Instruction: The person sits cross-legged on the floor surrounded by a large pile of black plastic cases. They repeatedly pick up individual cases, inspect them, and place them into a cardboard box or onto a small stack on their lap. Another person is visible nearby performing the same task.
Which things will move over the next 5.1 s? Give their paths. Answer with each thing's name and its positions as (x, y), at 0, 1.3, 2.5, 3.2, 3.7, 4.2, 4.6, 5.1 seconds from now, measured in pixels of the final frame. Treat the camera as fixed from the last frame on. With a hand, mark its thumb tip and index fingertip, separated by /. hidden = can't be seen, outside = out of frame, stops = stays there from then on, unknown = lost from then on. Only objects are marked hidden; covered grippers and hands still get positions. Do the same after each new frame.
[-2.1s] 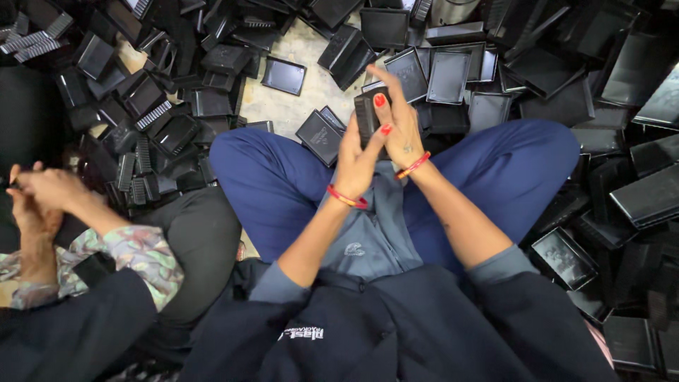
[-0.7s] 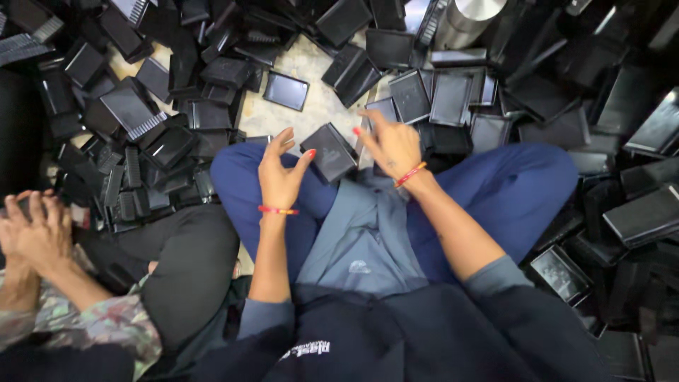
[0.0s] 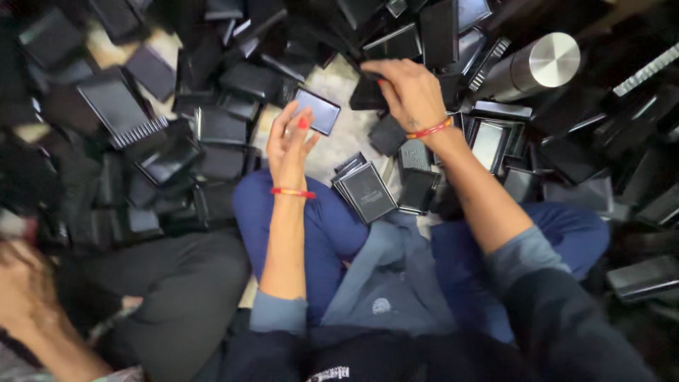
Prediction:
black plastic case base: (316, 110) (376, 194) (378, 209) (405, 221) (465, 241) (462, 243) hidden hidden
black plastic case lid: (370, 91) (394, 195) (475, 243) (434, 234) (482, 251) (484, 237) (415, 213) (369, 192)
left hand: (306, 125)/(296, 104) (349, 164)/(401, 165) (346, 186)/(396, 175) (401, 210)/(406, 180) (485, 290)/(454, 231) (451, 268)/(443, 235) (408, 238)/(396, 210) (333, 179)/(327, 152)
right hand: (378, 88)/(364, 73) (400, 193)/(416, 162) (495, 248)/(472, 185) (435, 228)/(434, 186) (492, 241)/(472, 197) (501, 232)/(494, 210) (435, 192)/(428, 185) (410, 141)/(407, 129)

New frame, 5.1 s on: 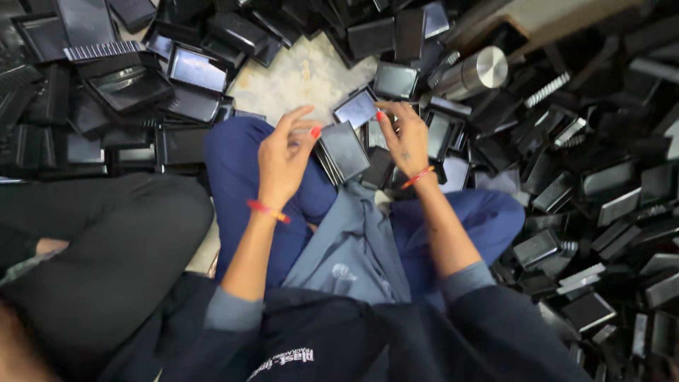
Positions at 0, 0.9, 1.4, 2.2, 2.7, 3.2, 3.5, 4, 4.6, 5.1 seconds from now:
black plastic case base: hidden (300, 63) (313, 60) (318, 65) (341, 53) hidden hidden hidden hidden hidden
black plastic case lid: hidden hidden (369, 33) (292, 55) (329, 42) (368, 77) (354, 143) (347, 140) stops
black plastic case lid: hidden hidden hidden hidden hidden hidden (350, 74) (350, 74) (340, 100) (349, 74)
left hand: (312, 134)/(309, 108) (266, 38)/(288, 35) (286, 31)/(311, 26) (291, 33)/(319, 28) (353, 69)/(334, 41) (318, 73)/(329, 64) (229, 63)/(264, 51) (251, 64)/(278, 57) (260, 69)/(273, 60) (285, 62)/(293, 52)
right hand: (379, 118)/(377, 108) (371, 15)/(355, 23) (398, 39)/(393, 38) (314, 50)/(313, 28) (366, 21)/(366, 20) (389, 85)/(385, 83) (378, 137)/(376, 139) (359, 99)/(360, 79) (333, 95)/(352, 67) (338, 81)/(352, 37)

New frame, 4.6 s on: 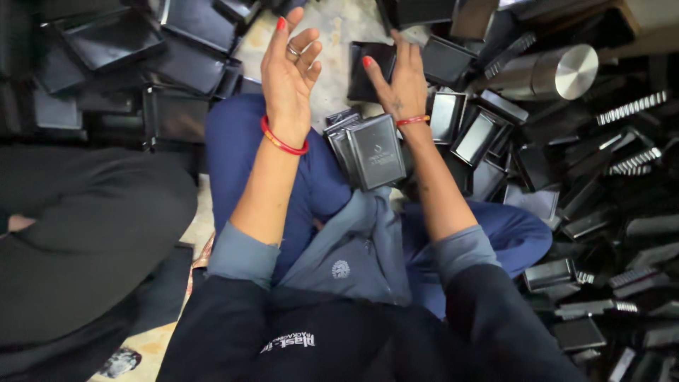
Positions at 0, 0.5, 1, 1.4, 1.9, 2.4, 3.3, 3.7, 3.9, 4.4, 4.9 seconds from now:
black plastic case base: hidden hidden (351, 37) (374, 52) (438, 165) (402, 202) hidden hidden hidden hidden hidden
black plastic case lid: (372, 71) (390, 45) (380, 40) (405, 57) (457, 169) (425, 199) hidden hidden hidden hidden hidden
stack of black plastic cases: (367, 152) (367, 152) (367, 152) (367, 152) (367, 152) (367, 152) (357, 130) (347, 129) (346, 126) (360, 119) (382, 117)
left hand: (279, 25)/(298, 12) (312, 23)/(324, 5) (336, 31)/outside (370, 50)/outside (439, 194)/(447, 124) (413, 220)/(409, 181) (363, 121)/(304, 100) (348, 113)/(298, 92) (346, 107)/(308, 93) (352, 89)/(366, 86) (369, 94)/(373, 88)
right hand: (365, 63)/(395, 30) (375, 51)/outside (375, 35)/outside (407, 37)/outside (473, 162)/(499, 95) (441, 193)/(449, 173) (362, 96)/(381, 54) (356, 108)/(350, 75) (367, 91)/(357, 70) (384, 89)/(343, 84) (380, 93)/(347, 97)

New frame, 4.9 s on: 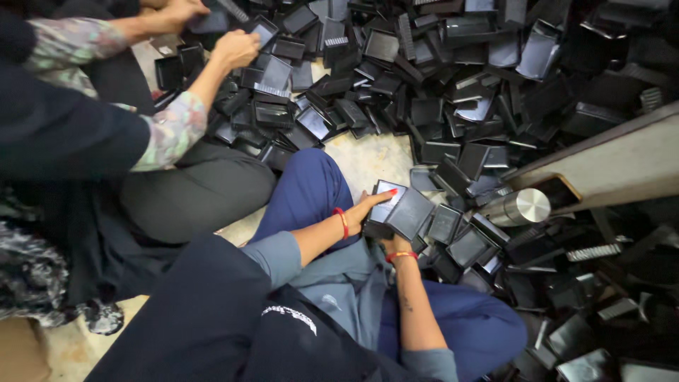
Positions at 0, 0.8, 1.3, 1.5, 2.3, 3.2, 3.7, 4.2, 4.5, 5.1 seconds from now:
stack of black plastic cases: (399, 213) (390, 213) (371, 290) (355, 294) (349, 286) hidden hidden hidden hidden hidden
left hand: (393, 192)/(398, 197) (385, 175)/(411, 194) (367, 255)/(383, 269) (354, 259)/(368, 270) (342, 251)/(347, 248) outside unknown
right hand: (402, 199)/(380, 200) (418, 206)/(385, 196) (402, 287)/(381, 273) (396, 293)/(377, 275) (360, 252)/(387, 198) unknown

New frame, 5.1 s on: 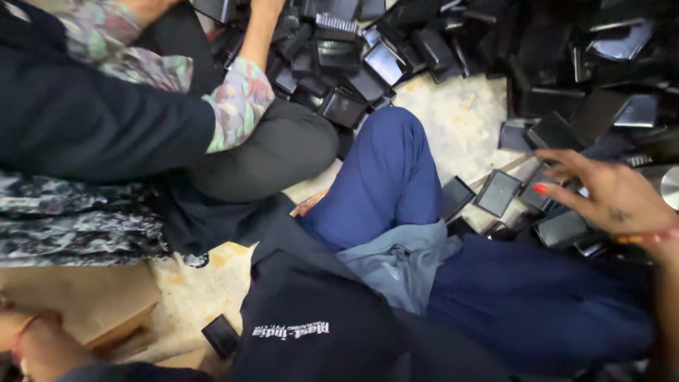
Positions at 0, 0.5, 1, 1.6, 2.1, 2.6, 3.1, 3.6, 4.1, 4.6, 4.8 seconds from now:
black plastic case base: (454, 197) (454, 197) (452, 198) (448, 182) (485, 180) (517, 179) (493, 158) (486, 159) (467, 155) (452, 146) (450, 146)
left hand: (41, 303)/(35, 310) (292, 209)/(291, 212) (445, 168)/(448, 171) (439, 143)/(460, 157) (505, 162)/(511, 166) (514, 197)/(522, 150) (494, 148)/(502, 156) (487, 144)/(494, 133) (441, 124)/(486, 138) (433, 117)/(477, 127) (431, 118)/(473, 129)
right hand: (537, 192)/(542, 153) (513, 230)/(519, 191) (440, 247)/(437, 234) (465, 212)/(475, 207) (467, 189)/(476, 176) (518, 184)/(521, 168) (488, 188)/(510, 164) (513, 175)/(535, 173) (539, 182)/(552, 180) (458, 188)/(481, 180) (460, 185)/(474, 175)

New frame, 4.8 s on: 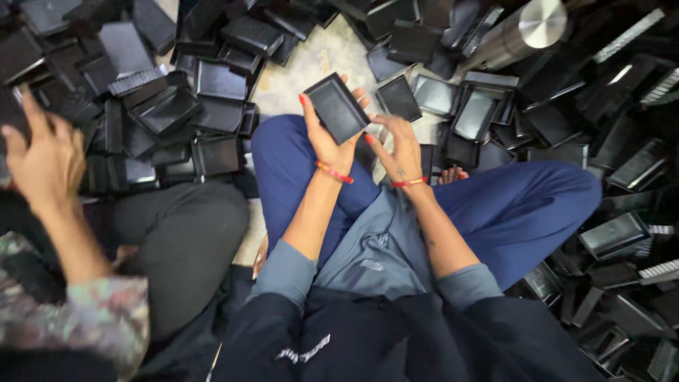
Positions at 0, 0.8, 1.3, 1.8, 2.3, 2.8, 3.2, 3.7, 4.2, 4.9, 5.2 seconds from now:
black plastic case base: (336, 108) (349, 109) (369, 126) (375, 123) (375, 124) (399, 127) (388, 111) (343, 84) (349, 86) (357, 88) (360, 89)
black plastic case lid: hidden (404, 63) (383, 128) (383, 122) (386, 121) (407, 133) (399, 110) (399, 81) (400, 57) (396, 49) (394, 46)
left hand: (300, 98)/(343, 79) (318, 96)/(356, 82) (358, 96)/(382, 95) (362, 97)/(385, 102) (364, 101)/(380, 105) (407, 142)/(399, 117) (393, 118)/(378, 99) (378, 94)/(343, 69) (380, 80)/(330, 65) (374, 72)/(375, 64) (338, 57)/(358, 54)
right hand: (370, 138)/(375, 120) (393, 106)/(394, 95) (386, 118)/(392, 95) (399, 125)/(410, 92) (374, 120)/(383, 92) (425, 105)/(430, 116) (415, 90)/(409, 104) (377, 125)/(385, 111) (410, 79)/(417, 75) (389, 69)/(403, 52) (377, 71)/(380, 61)

